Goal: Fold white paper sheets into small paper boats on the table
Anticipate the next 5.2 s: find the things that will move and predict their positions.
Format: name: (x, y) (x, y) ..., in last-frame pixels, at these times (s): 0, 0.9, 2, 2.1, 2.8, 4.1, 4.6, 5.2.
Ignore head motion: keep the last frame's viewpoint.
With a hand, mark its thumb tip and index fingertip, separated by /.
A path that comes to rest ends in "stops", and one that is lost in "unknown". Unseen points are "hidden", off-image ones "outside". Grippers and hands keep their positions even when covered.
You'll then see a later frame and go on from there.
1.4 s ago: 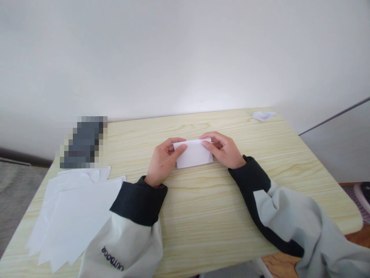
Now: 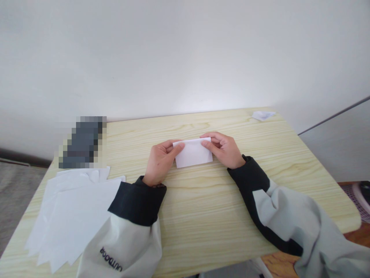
small white paper sheet: (193, 153) (196, 166) (192, 158) (193, 159) (199, 159) (194, 160) (197, 159) (196, 155)
left hand: (186, 144)/(186, 142) (194, 151)/(193, 153) (188, 146)/(187, 148) (189, 148)/(188, 149) (184, 151)/(184, 151) (185, 149)/(185, 153) (182, 151)/(183, 154) (174, 147)/(181, 144)
right hand: (203, 143)/(200, 139) (196, 152)/(197, 153) (203, 148)/(201, 144) (201, 150)/(200, 152) (206, 148)/(204, 151) (210, 146)/(207, 150) (206, 144)/(206, 148) (206, 142)/(209, 146)

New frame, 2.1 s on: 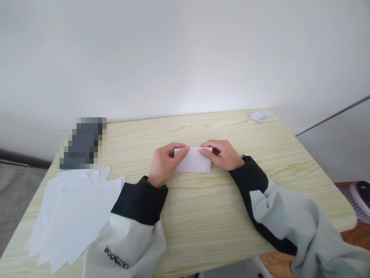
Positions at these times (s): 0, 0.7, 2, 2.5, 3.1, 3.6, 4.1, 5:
left hand: (189, 148)/(188, 150) (184, 151)/(184, 152) (185, 150)/(185, 153) (182, 151)/(183, 155) (174, 148)/(181, 145) (194, 162)/(193, 148) (191, 159)/(189, 144) (189, 157)/(190, 145)
right hand: (201, 151)/(200, 153) (206, 149)/(204, 152) (210, 146)/(206, 150) (206, 145)/(206, 149) (206, 142)/(208, 147) (202, 147)/(203, 146) (202, 152)/(194, 149) (206, 151)/(194, 151)

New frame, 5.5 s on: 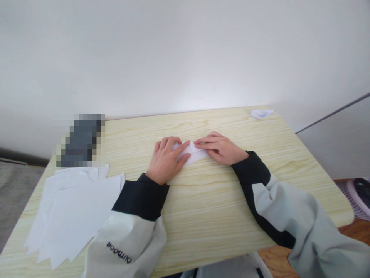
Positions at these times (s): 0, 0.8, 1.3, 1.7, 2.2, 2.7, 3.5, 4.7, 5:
small white paper sheet: (193, 153) (193, 152) (192, 152) (192, 151) (190, 154) (189, 158) (190, 162) (195, 162) (194, 163)
left hand: (189, 155)/(189, 142) (189, 155)/(190, 141) (189, 154)/(189, 142) (188, 155)/(190, 142) (190, 156)/(186, 144) (188, 148)/(188, 146) (186, 147)/(184, 155) (184, 151)/(184, 157) (187, 152)/(187, 157)
right hand: (207, 149)/(194, 148) (208, 148)/(196, 151) (202, 149)/(196, 148) (210, 149)/(209, 154) (198, 147)/(194, 145) (197, 148)/(197, 148) (203, 149)/(198, 154) (203, 148)/(204, 152) (201, 148)/(201, 152)

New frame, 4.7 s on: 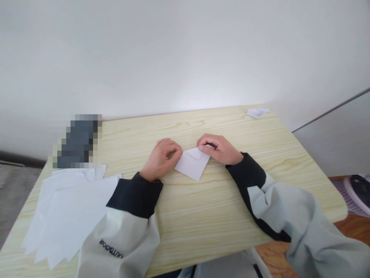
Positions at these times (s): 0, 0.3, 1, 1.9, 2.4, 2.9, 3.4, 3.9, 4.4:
small white paper sheet: (193, 161) (192, 162) (189, 161) (191, 161) (194, 158) (194, 158) (195, 159) (197, 159) (191, 149)
left hand: (181, 151)/(182, 157) (185, 152)/(185, 156) (180, 149)/(181, 156) (182, 149)/(183, 156) (183, 151)/(183, 157) (184, 153)/(188, 148) (185, 153)/(185, 155) (184, 152)/(186, 155) (180, 146)/(180, 151)
right hand: (200, 148)/(201, 151) (198, 148)/(199, 151) (202, 146)/(198, 150) (198, 147)/(200, 151) (200, 144)/(200, 145) (199, 143)/(200, 146) (199, 142)/(199, 145) (201, 140)/(200, 145) (196, 150)/(196, 137)

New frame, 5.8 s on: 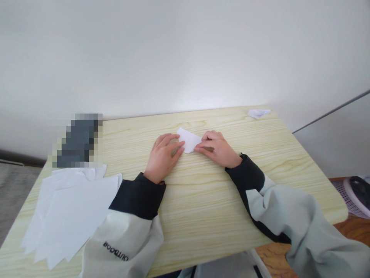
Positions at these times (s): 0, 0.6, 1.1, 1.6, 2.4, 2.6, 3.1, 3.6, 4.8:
left hand: (183, 148)/(185, 144) (188, 155)/(191, 156) (190, 154)/(191, 155) (188, 155)/(196, 155) (188, 155)/(197, 154) (188, 155)/(197, 154) (188, 157)/(198, 154) (188, 157)/(197, 154) (188, 161)/(197, 155)
right hand: (195, 150)/(195, 151) (195, 143)/(200, 147) (196, 144)/(199, 145) (197, 143)/(200, 144) (197, 142)/(200, 143) (198, 142)/(200, 143) (199, 147)/(198, 139) (210, 142)/(200, 136) (201, 147)/(199, 139)

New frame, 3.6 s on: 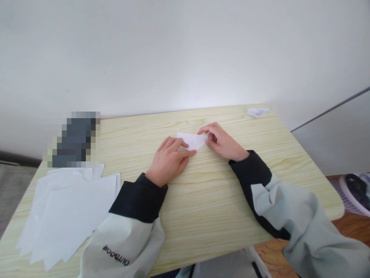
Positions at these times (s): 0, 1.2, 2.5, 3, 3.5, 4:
right hand: (209, 141)/(199, 135) (200, 146)/(198, 138) (201, 140)/(196, 136) (200, 142)/(196, 138) (197, 145)/(196, 140) (198, 145)/(195, 141)

